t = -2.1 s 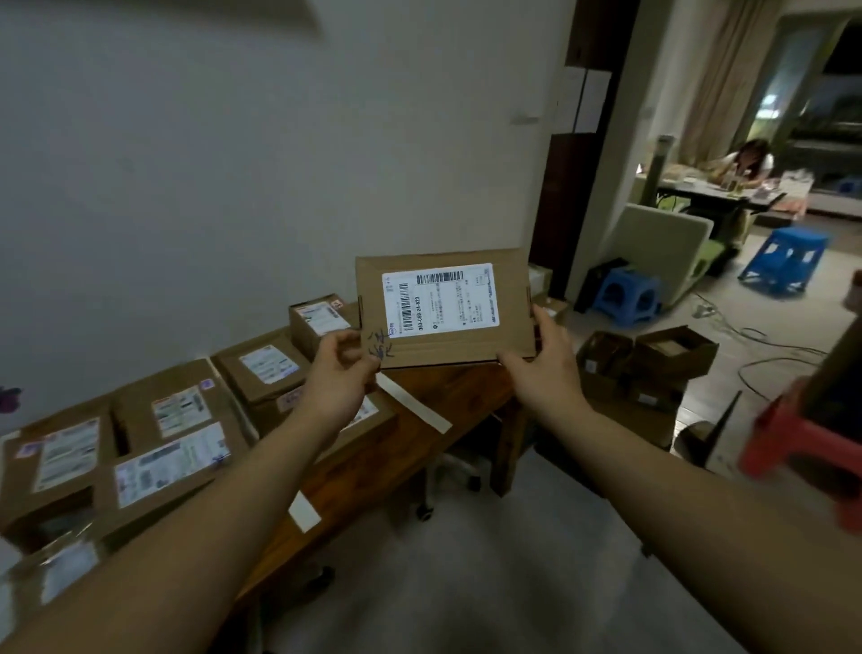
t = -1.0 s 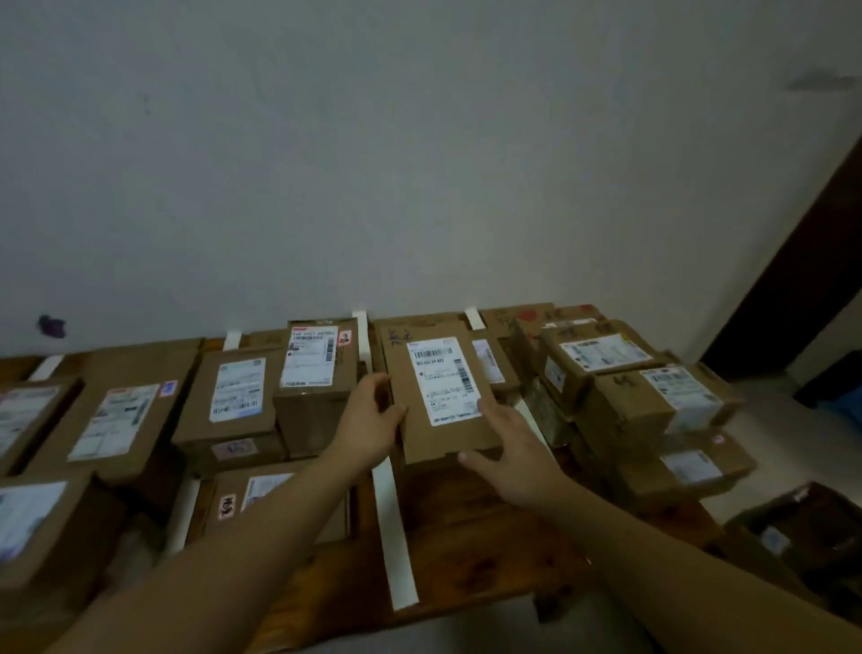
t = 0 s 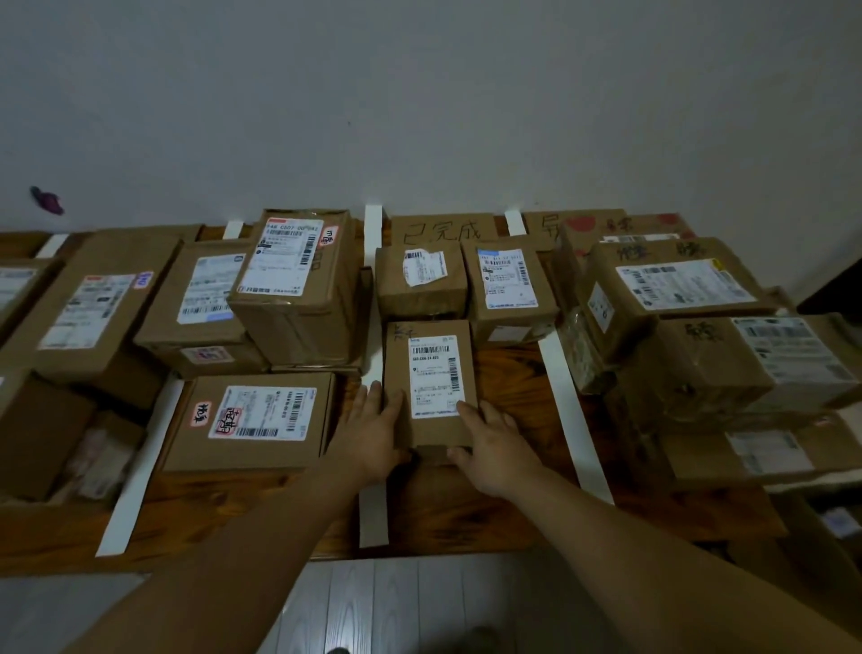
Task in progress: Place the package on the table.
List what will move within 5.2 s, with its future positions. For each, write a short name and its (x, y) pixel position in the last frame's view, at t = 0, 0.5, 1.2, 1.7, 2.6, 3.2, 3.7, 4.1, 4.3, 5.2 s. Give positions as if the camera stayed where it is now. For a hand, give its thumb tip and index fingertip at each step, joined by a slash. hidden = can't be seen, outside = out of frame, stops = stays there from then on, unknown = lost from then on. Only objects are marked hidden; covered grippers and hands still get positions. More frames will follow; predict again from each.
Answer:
flat cardboard box with white label: (431, 386) (395, 427) hidden hidden hidden hidden hidden hidden hidden hidden
left hand: (415, 449)/(399, 378) (261, 390)/(231, 306) outside outside outside outside outside outside outside outside
right hand: (448, 441)/(459, 393) (289, 359)/(314, 296) outside outside outside outside outside outside outside unknown

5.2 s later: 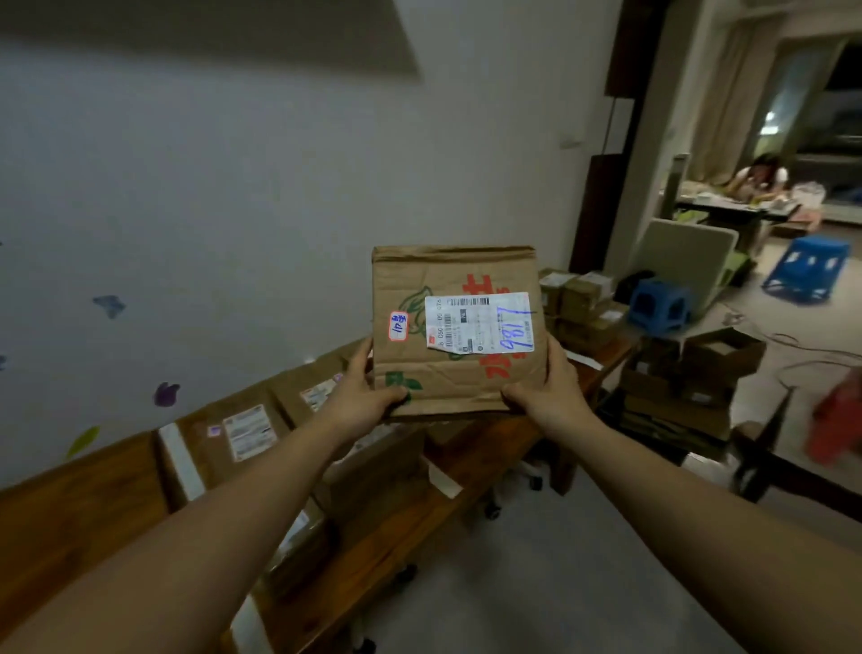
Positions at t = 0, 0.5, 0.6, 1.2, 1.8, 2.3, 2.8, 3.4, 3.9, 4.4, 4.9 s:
large cardboard box with red and green print: (458, 330) (556, 287) (570, 285) (541, 307) (535, 335) (531, 341) stops
left hand: (404, 390)/(384, 332) (521, 323)/(502, 287) (539, 319)/(519, 288) (537, 326)/(507, 314) (547, 342)/(517, 334) (548, 347)/(521, 335) (519, 327)/(483, 318) (269, 464)/(165, 467) outside outside outside
right hand: (496, 389)/(523, 327) (596, 319)/(613, 281) (611, 313)/(626, 277) (578, 295)/(579, 282) (569, 329)/(554, 317) (564, 340)/(551, 328) (527, 306)/(507, 297) (345, 390)/(310, 369) outside outside outside

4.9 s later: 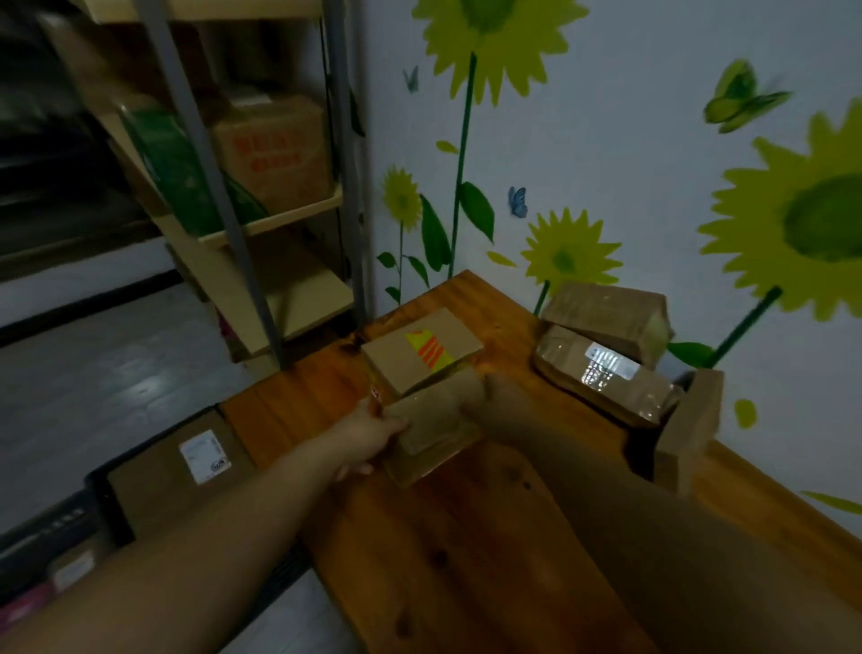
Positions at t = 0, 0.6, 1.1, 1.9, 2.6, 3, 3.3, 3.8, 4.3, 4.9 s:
small taped cardboard box with wraparound label: (435, 423) (471, 439) (681, 522) hidden hidden hidden hidden hidden hidden hidden
left hand: (407, 415)/(375, 394) (453, 434)/(424, 399) (594, 512)/(575, 428) unknown
right hand: (460, 397)/(473, 377) (518, 417)/(534, 421) outside unknown

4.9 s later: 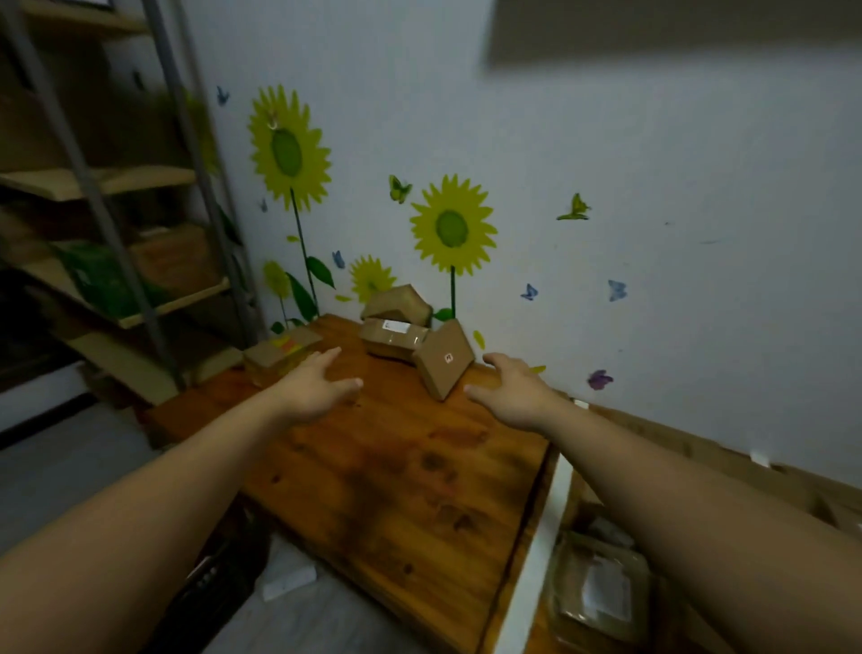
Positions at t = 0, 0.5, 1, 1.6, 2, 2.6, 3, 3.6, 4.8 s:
flat cardboard mailer with label and handwriting: (444, 357) (444, 357) (448, 360) (463, 327) (456, 305) (416, 274) (497, 362) outside outside
left hand: (365, 377)/(342, 342) (388, 341)/(378, 326) (419, 342)/(426, 351) (432, 333)/(439, 329) (416, 314)/(420, 314) (320, 295)/(327, 251) (380, 354)/(405, 312) (656, 579)/(663, 528) outside
right hand: (459, 383)/(482, 352) (427, 351)/(445, 338) (425, 359)/(439, 349) (424, 335)/(439, 323) (438, 303)/(455, 295) (372, 314)/(399, 291) (429, 368)/(499, 340) outside outside

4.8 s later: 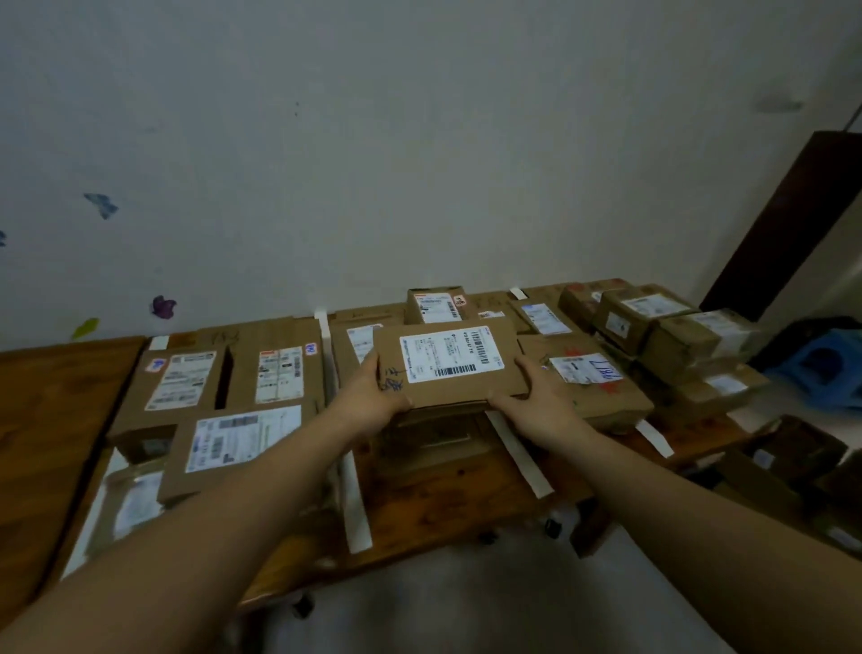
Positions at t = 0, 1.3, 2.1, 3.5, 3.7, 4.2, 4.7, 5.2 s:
flat cardboard mailer with label and handwriting: (450, 364) (584, 360) hidden hidden hidden hidden hidden hidden
left hand: (414, 400)/(396, 350) (584, 368)/(549, 345) outside outside outside outside outside outside
right hand: (486, 390)/(516, 351) (611, 360)/(608, 340) (187, 361)/(210, 321) outside outside outside outside outside

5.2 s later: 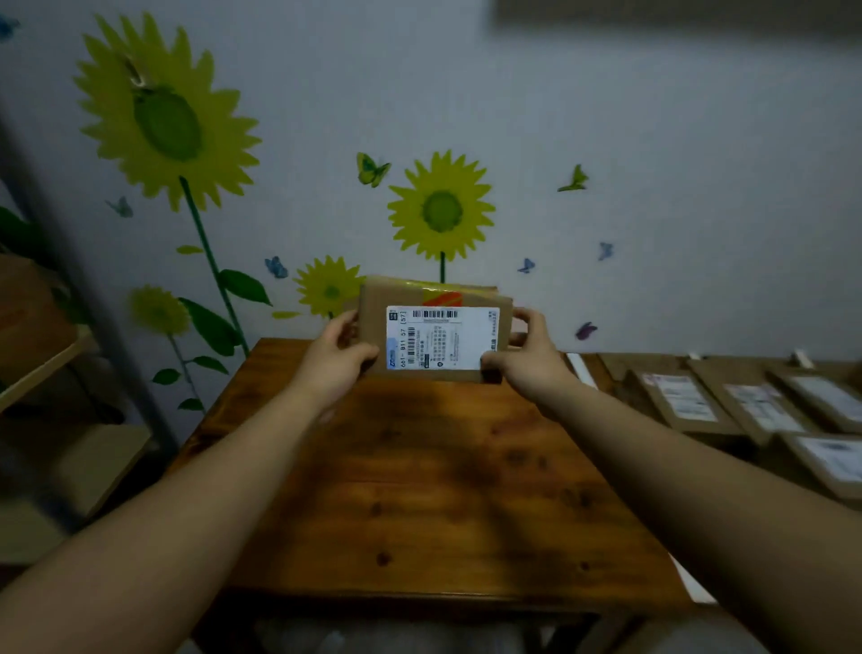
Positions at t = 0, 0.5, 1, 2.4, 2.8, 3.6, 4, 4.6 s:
cardboard box with yellow and red tape: (435, 330) (844, 406) outside (813, 452) (804, 474) hidden hidden hidden
left hand: (375, 348)/(360, 311) (739, 375)/(678, 355) outside (786, 473)/(733, 434) (684, 401)/(636, 375) (385, 317)/(359, 308) (373, 299)/(353, 296) (351, 285)/(355, 302)
right hand: (485, 361)/(508, 310) (851, 439)/outside outside (808, 489)/(784, 439) (721, 412)/(709, 379) (441, 317)/(453, 309) (403, 298)/(413, 297) (405, 274)/(414, 285)

